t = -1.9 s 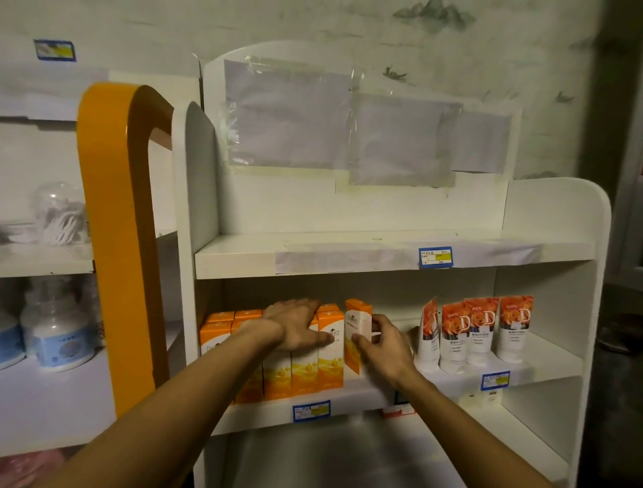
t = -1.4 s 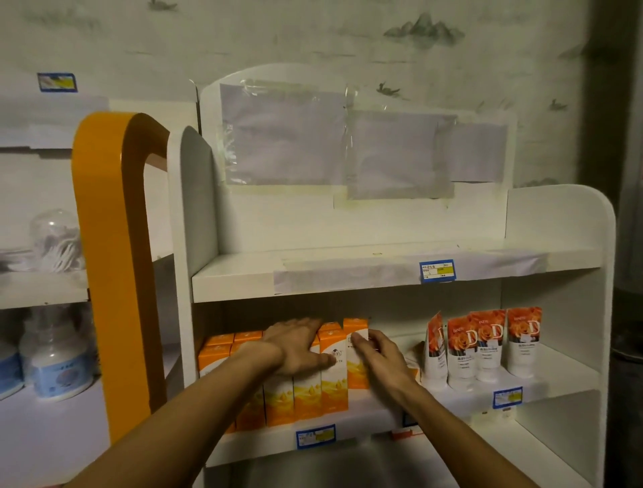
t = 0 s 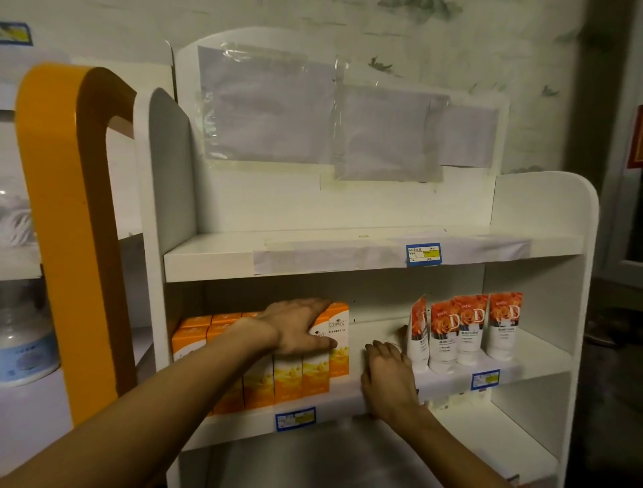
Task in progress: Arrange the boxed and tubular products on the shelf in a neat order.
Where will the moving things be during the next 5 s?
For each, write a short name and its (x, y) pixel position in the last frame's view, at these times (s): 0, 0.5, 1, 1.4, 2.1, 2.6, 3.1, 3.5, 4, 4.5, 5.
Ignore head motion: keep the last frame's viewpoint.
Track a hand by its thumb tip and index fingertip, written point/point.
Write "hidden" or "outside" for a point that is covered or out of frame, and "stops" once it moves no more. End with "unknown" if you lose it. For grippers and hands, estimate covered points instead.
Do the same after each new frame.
orange and white box: (378, 354) (380, 347) (367, 355) (370, 326) (356, 347) (339, 352) (343, 352) (358, 354) stops
white tube with orange rose print: (418, 335) (418, 335) (418, 335) (418, 335) (418, 335) (418, 335) (418, 335) (418, 335) (434, 336) (423, 334) (411, 338)
left hand: (338, 341)/(334, 299) (334, 345)/(333, 299) (332, 348)/(333, 302) (335, 349)/(333, 300) (333, 348)/(333, 297) (339, 324)/(331, 297) (337, 326)/(333, 300) (352, 322)/(341, 286) (432, 330)/(398, 290) (425, 333)/(412, 331) (411, 339)/(403, 333)
right hand: (364, 365)/(365, 346) (364, 365)/(357, 343) (367, 361)/(355, 346) (356, 334)/(366, 308) (344, 339)/(359, 323) (338, 358)/(341, 341) (335, 373)/(339, 349) (407, 347)/(400, 326) (454, 324)/(452, 286) (439, 335)/(438, 296) (439, 349)/(440, 298)

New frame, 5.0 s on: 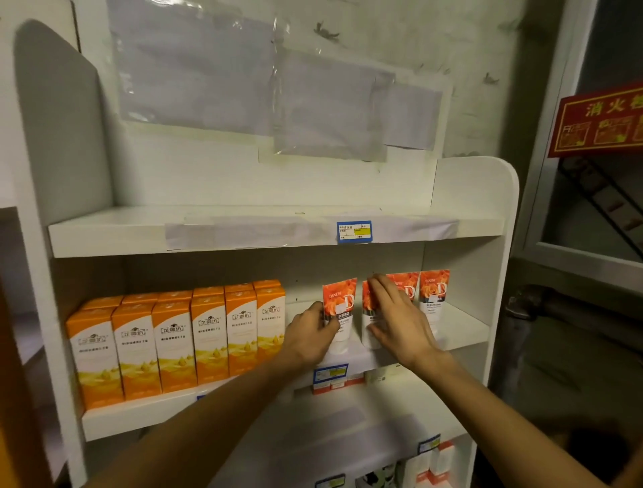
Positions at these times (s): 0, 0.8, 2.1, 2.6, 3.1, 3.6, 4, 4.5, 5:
left hand: (341, 316)/(336, 310) (279, 286)/(287, 272) (250, 322)/(252, 284) (248, 326)/(250, 293) (265, 308)/(256, 291) (223, 320)/(221, 273) (200, 336)/(210, 298) (196, 337)/(203, 306) (198, 336)/(203, 306)
right hand: (369, 325)/(372, 276) (299, 304)/(308, 261) (258, 357)/(257, 325) (257, 357)/(255, 327) (253, 358)/(252, 328) (250, 332)/(277, 272) (219, 331)/(226, 263) (229, 339)/(223, 295) (230, 339)/(224, 295)

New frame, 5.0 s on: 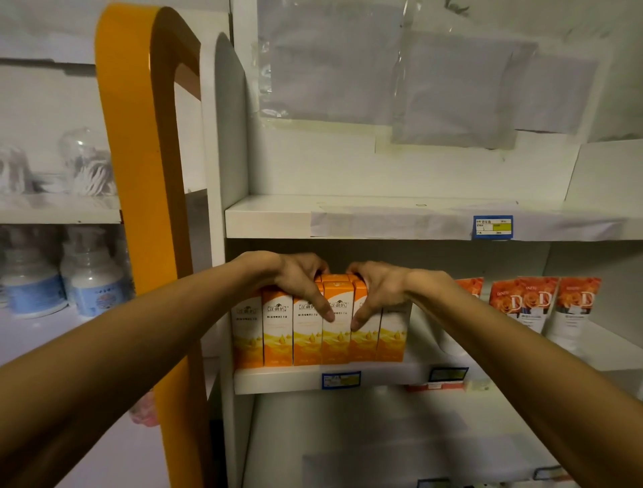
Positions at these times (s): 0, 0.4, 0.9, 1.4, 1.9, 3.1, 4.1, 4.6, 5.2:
white tube with orange rose print: (506, 304) (506, 304) (506, 304) (506, 304) (506, 304) (506, 318) stops
white tube with orange rose print: (535, 306) (535, 306) (535, 306) (535, 306) (535, 306) (539, 321) (533, 316) stops
left hand: (329, 319)/(327, 291) (333, 319)/(332, 289) (338, 320)/(333, 280) (342, 322)/(323, 280) (405, 301)/(380, 249) (463, 294)/(462, 281) (482, 290)/(464, 281) (491, 292)/(485, 281) (496, 295)/(488, 289)
right hand: (355, 325)/(344, 282) (354, 328)/(343, 283) (351, 324)/(348, 259) (360, 334)/(363, 269) (413, 325)/(416, 248) (498, 313)/(494, 273) (507, 292)/(503, 268) (532, 288)/(522, 279) (540, 285)/(529, 281)

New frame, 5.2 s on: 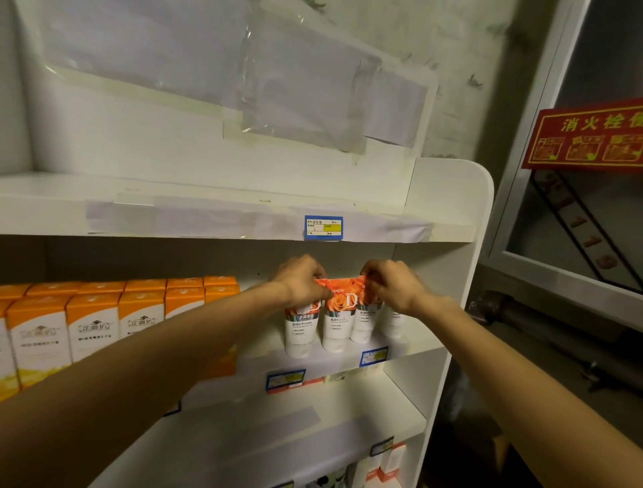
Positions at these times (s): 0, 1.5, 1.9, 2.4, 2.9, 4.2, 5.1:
white tube with orange rose print: (396, 314) (403, 303) (401, 303) (407, 304) stops
left hand: (333, 294)/(328, 289) (379, 286)/(370, 280) (372, 280)/(367, 279) (376, 282)/(375, 279) (377, 282)/(374, 281) (348, 291)/(332, 294) (335, 291)/(315, 281)
right hand: (372, 282)/(364, 279) (393, 318)/(424, 289) (379, 316)/(393, 314) (388, 324)/(400, 315) (390, 325)/(401, 315) (331, 340)/(354, 326) (325, 342)/(349, 329)

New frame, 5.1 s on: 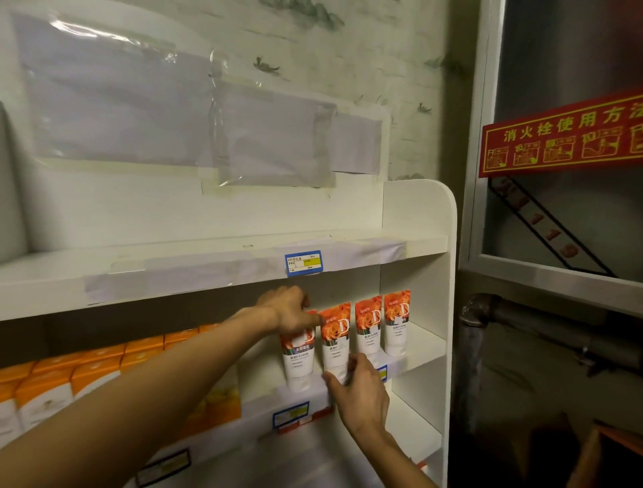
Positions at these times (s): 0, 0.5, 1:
left hand: (325, 319)/(306, 313) (301, 330)/(294, 324) (303, 329)/(296, 322)

